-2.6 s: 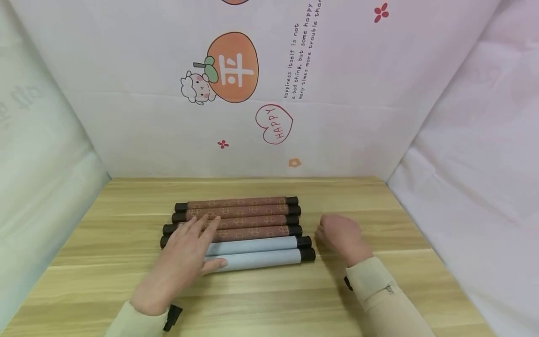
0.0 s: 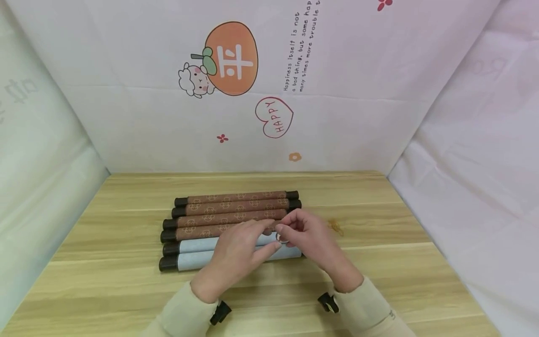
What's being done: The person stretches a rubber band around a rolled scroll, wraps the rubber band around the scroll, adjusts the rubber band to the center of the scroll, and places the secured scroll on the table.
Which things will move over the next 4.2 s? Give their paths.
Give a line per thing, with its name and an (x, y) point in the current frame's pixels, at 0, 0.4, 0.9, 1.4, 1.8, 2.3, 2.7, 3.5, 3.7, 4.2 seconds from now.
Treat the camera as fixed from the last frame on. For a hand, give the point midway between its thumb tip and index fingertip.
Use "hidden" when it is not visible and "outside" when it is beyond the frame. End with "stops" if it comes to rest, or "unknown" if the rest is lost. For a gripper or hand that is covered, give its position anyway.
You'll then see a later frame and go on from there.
left hand: (282, 233) (283, 234) (277, 235) (272, 228) (270, 228) (276, 233) (275, 238) (264, 226) stops
right hand: (284, 228) (280, 231) (282, 229) (283, 230) (284, 228) (282, 231) (283, 231) (290, 234) (294, 234) (295, 232)

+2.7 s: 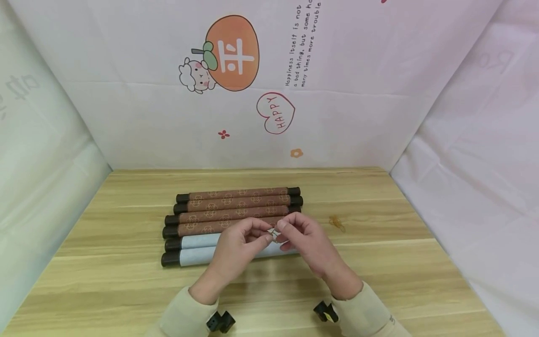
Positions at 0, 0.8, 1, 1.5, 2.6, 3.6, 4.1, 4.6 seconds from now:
thin tan rubber band: (275, 233) (271, 232) (273, 232) (275, 234) (283, 232) (307, 227) stops
left hand: (276, 234) (266, 221) (265, 222) (268, 225) (284, 242) (259, 247) (252, 250) (258, 255)
right hand: (285, 227) (292, 230) (296, 230) (296, 228) (296, 224) (311, 212) stops

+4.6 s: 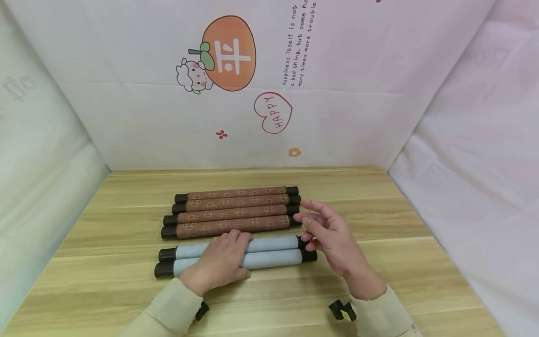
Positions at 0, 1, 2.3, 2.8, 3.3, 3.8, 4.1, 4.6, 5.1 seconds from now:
light blue rolled scroll: (237, 255) (238, 250) (234, 247) (237, 249) (236, 249) (231, 253) (230, 255) (226, 254) (225, 252)
thin tan rubber band: (307, 226) (315, 222) (311, 225) (301, 231) (297, 236) (288, 238) (287, 242) (284, 240) (282, 236)
left hand: (256, 254) (253, 249) (248, 243) (251, 246) (253, 247) (274, 248) (277, 250) (271, 248) (267, 239)
right hand: (308, 212) (315, 209) (313, 218) (301, 230) (295, 238) (289, 241) (286, 242) (290, 243) (282, 248)

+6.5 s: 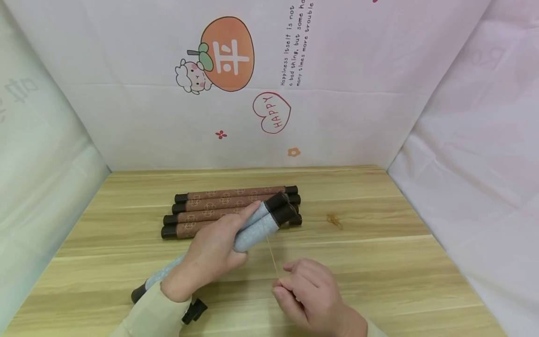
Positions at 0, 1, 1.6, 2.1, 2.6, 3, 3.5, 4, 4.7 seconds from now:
light blue rolled scroll: (221, 250) (216, 242) (222, 247) (218, 248) (210, 251) (203, 252) (199, 253) stops
thin tan rubber band: (271, 246) (271, 227) (278, 243) (278, 247) (277, 250) (272, 250) (280, 254) stops
left hand: (255, 227) (247, 222) (255, 238) (251, 241) (250, 246) (252, 246) (258, 247) (265, 245) (264, 246)
right hand: (283, 289) (312, 259) (304, 235) (296, 233) (298, 231) (295, 231) (283, 238) (280, 238) (277, 244)

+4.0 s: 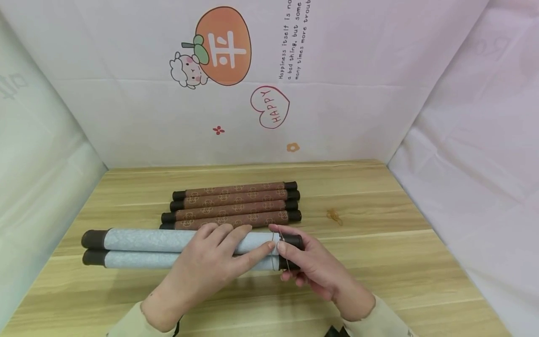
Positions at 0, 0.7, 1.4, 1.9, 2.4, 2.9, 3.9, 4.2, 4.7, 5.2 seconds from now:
light blue rolled scroll: (194, 250) (194, 253) (198, 260) (195, 262) (195, 266) (196, 267) (202, 268) (204, 268) (207, 269) (212, 270)
thin tan rubber band: (279, 252) (278, 253) (277, 250) (271, 236) (273, 236) (273, 239) (278, 252) (278, 255) hidden hidden
left hand: (264, 243) (263, 244) (262, 245) (256, 236) (258, 237) (261, 242) (255, 244) (254, 246) (257, 249) (258, 255)
right hand: (279, 236) (277, 241) (280, 243) (288, 240) (286, 239) (281, 235) (283, 248) (285, 249) (285, 252) (281, 255)

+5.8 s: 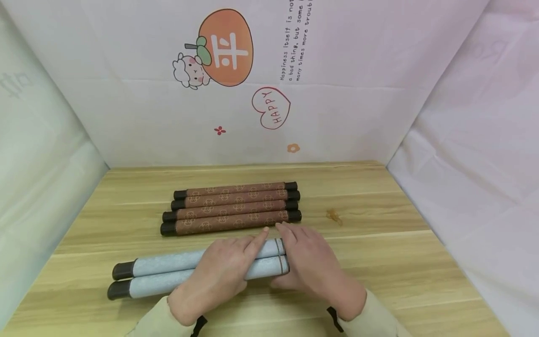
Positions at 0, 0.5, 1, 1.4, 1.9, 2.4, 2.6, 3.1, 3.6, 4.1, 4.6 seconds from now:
light blue rolled scroll: (215, 268) (217, 266) (230, 262) (236, 259) (235, 258) (235, 260) (235, 261) (235, 263) (238, 266) stops
thin tan rubber band: (280, 256) (288, 258) (294, 259) (299, 256) (297, 256) hidden hidden hidden hidden hidden hidden
left hand: (260, 253) (263, 254) (246, 256) (226, 256) (225, 255) (226, 258) (225, 259) (226, 262) (230, 264) stops
right hand: (279, 255) (286, 257) (299, 260) (302, 254) (303, 254) (301, 256) (300, 257) (295, 259) (288, 264) (280, 264) (279, 264)

